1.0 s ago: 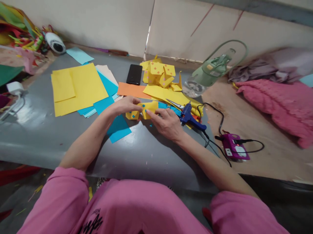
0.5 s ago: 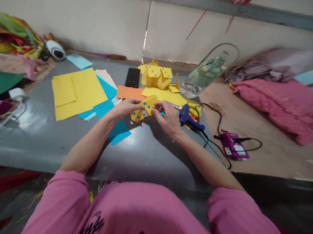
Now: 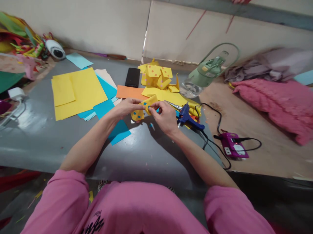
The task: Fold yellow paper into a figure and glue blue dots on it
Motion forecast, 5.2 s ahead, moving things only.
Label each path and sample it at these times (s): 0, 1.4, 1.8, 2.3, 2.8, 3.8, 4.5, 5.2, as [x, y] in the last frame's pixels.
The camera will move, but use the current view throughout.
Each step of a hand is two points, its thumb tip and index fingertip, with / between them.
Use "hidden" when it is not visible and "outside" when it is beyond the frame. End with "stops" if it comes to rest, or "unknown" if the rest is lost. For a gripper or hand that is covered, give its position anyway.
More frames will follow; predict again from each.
blue hot glue gun: [187, 116] [187, 116] [187, 116] [187, 116] [187, 116] hidden [160, 123] [159, 123]
left hand: [147, 108]/[147, 108] [145, 111]/[143, 112] [141, 110]/[142, 109] [142, 111]/[142, 112] [140, 109]/[141, 106] [138, 108]/[139, 106] stops
right hand: [150, 108]/[151, 108] [151, 111]/[151, 113] [163, 113]/[166, 116] [153, 121]/[145, 113] [163, 114]/[162, 111] unknown

